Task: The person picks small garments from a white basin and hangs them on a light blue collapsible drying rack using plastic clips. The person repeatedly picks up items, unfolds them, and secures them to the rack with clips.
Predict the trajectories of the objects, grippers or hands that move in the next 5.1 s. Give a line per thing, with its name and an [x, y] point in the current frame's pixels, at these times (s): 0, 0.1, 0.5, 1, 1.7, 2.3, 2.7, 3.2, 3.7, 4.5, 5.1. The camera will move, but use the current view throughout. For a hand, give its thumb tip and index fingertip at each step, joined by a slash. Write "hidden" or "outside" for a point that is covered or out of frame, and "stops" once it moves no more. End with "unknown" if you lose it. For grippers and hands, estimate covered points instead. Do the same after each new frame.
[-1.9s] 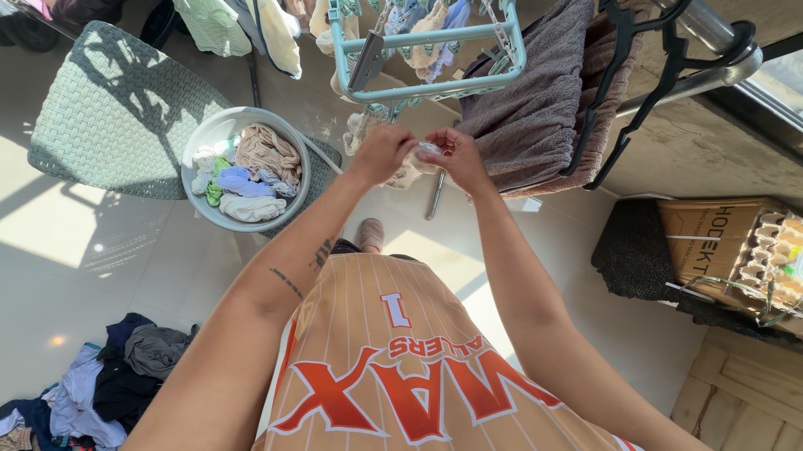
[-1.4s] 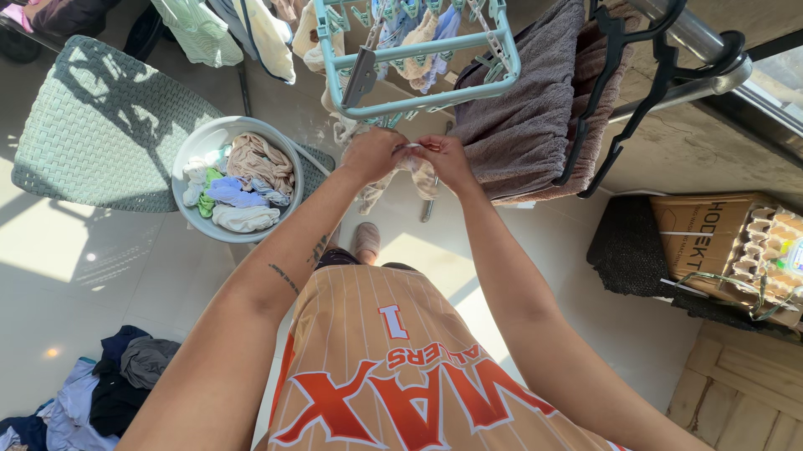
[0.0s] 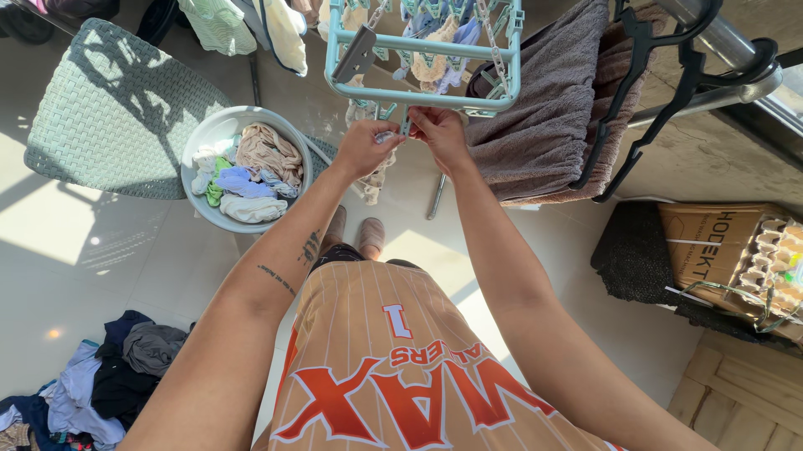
small white patterned garment: [378, 172] [379, 172] [383, 169] [382, 173] [380, 171] [384, 171] [387, 169] [389, 170] [397, 161] [389, 157] [381, 161]
light blue plastic clip: [406, 124] [406, 127] [409, 128] [411, 128] [410, 129] [416, 127] [415, 128] [415, 127] [418, 124] [425, 139] [429, 141]
right hand: [414, 112]/[411, 112] [414, 116]/[412, 114] [420, 120]/[424, 120] [423, 117]/[422, 116] [424, 125]/[424, 121] [428, 120]/[427, 118] [429, 124]/[427, 119] [422, 125]/[425, 114] [422, 129]/[424, 112] [430, 124]/[437, 119] [411, 135]/[411, 127]

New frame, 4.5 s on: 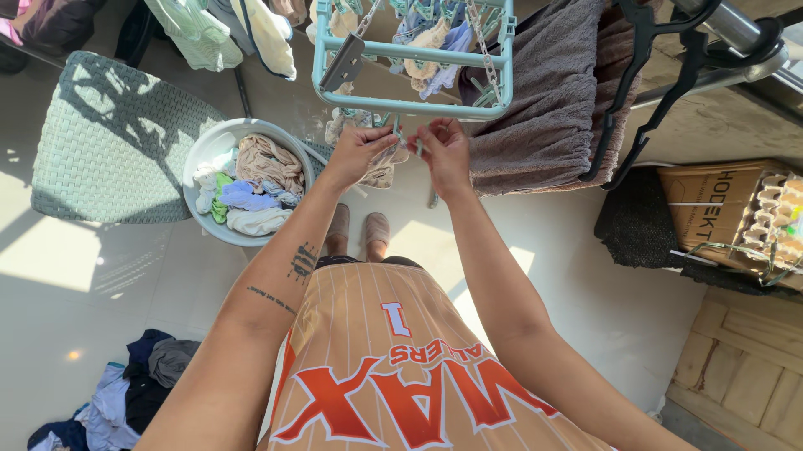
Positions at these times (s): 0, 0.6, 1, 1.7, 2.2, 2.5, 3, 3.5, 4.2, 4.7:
small white patterned garment: [384, 167] [376, 171] [384, 167] [387, 167] [384, 157] [385, 162] [386, 167] [384, 159] [388, 155] [391, 152]
left hand: [394, 139]/[400, 132] [392, 132]/[403, 131] [403, 148]/[404, 133] [403, 147]/[400, 135] [398, 143]/[397, 134] [398, 142]/[397, 128] [404, 147]/[402, 134] [408, 160]/[402, 139] [408, 148]/[395, 122] [407, 152]/[402, 128]
right hand: [422, 131]/[429, 124] [403, 143]/[403, 135] [407, 139]/[406, 133] [407, 139]/[406, 130] [404, 139]/[407, 134] [406, 138]/[408, 134] [410, 137]/[410, 132] stops

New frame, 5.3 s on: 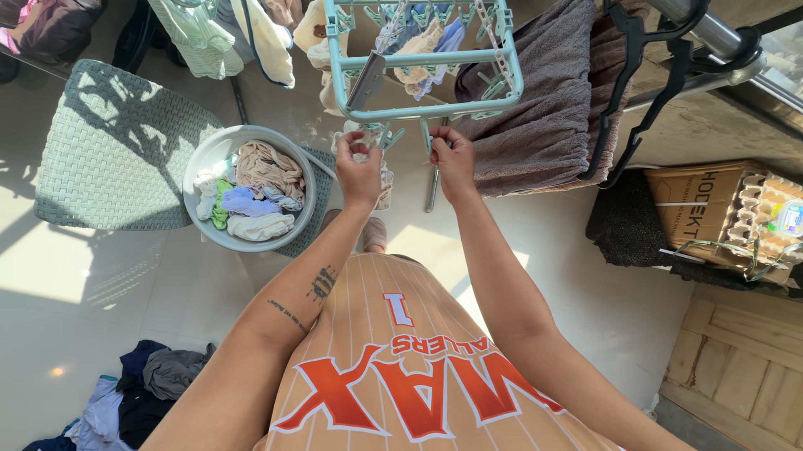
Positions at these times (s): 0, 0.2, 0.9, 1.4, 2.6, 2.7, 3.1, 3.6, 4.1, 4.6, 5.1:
small white patterned garment: [383, 185] [383, 190] [380, 158] [379, 157] [389, 191] stops
light blue plastic clip: [447, 143] [435, 144] [425, 149] [425, 156] [437, 151] [434, 154] [442, 143] [440, 143] [439, 145] [430, 141] [422, 140]
left hand: [378, 150]/[368, 140] [389, 150]/[391, 141] [393, 150]/[387, 145] [392, 151]/[385, 142] [409, 147]/[407, 135] stops
right hand: [431, 140]/[428, 135] [419, 142]/[418, 134] [415, 140]/[414, 132] [416, 140]/[416, 134] [418, 136]/[417, 132] [415, 139]/[416, 134] [418, 137]/[416, 131] [417, 139]/[415, 131] [439, 140]/[436, 127] [436, 136]/[436, 126] [429, 139]/[428, 127]

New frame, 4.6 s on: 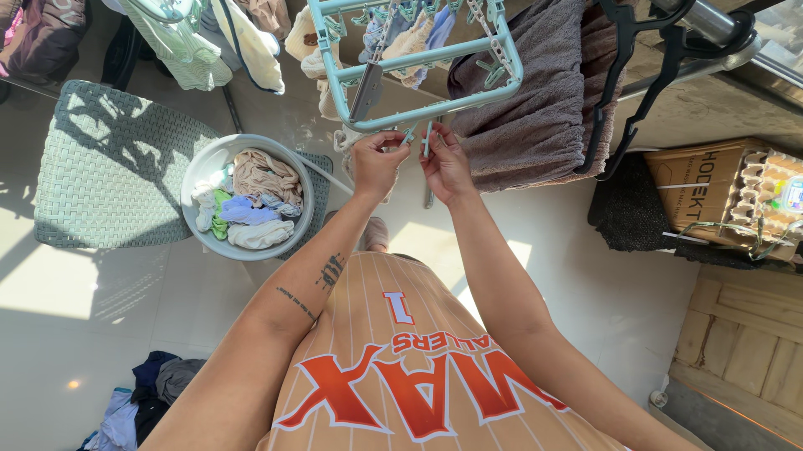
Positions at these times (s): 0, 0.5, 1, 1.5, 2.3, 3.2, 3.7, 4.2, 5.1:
right hand: [434, 134]/[434, 124] [427, 137]/[425, 125] [427, 137]/[426, 129] [426, 136]/[425, 129] [423, 133]/[424, 124] [422, 139]/[425, 130] [423, 142]/[426, 134] [424, 142]/[428, 134] [417, 140]/[426, 128]

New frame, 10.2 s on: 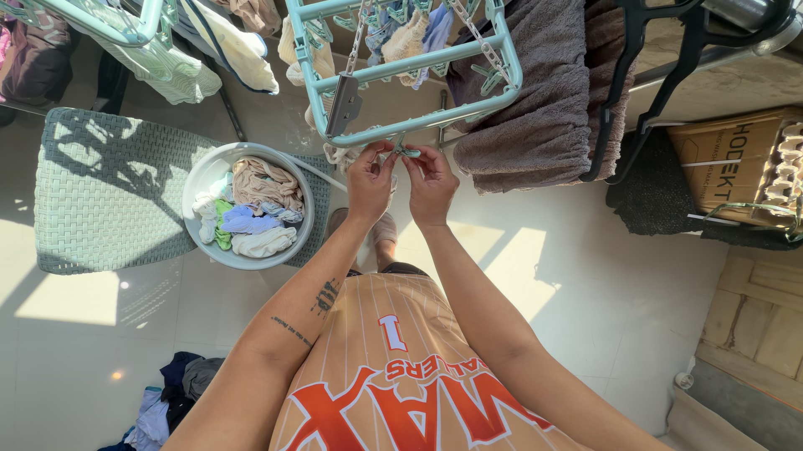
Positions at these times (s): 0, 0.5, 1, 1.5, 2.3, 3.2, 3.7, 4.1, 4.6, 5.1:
right hand: [405, 161]/[413, 148] [406, 161]/[412, 141] [408, 159]/[413, 139] [410, 163]/[414, 147] [417, 160]/[418, 145] [412, 155]/[413, 139] [409, 156]/[408, 139] [408, 157]/[408, 139] [412, 153]/[414, 140] [415, 148]/[419, 133]

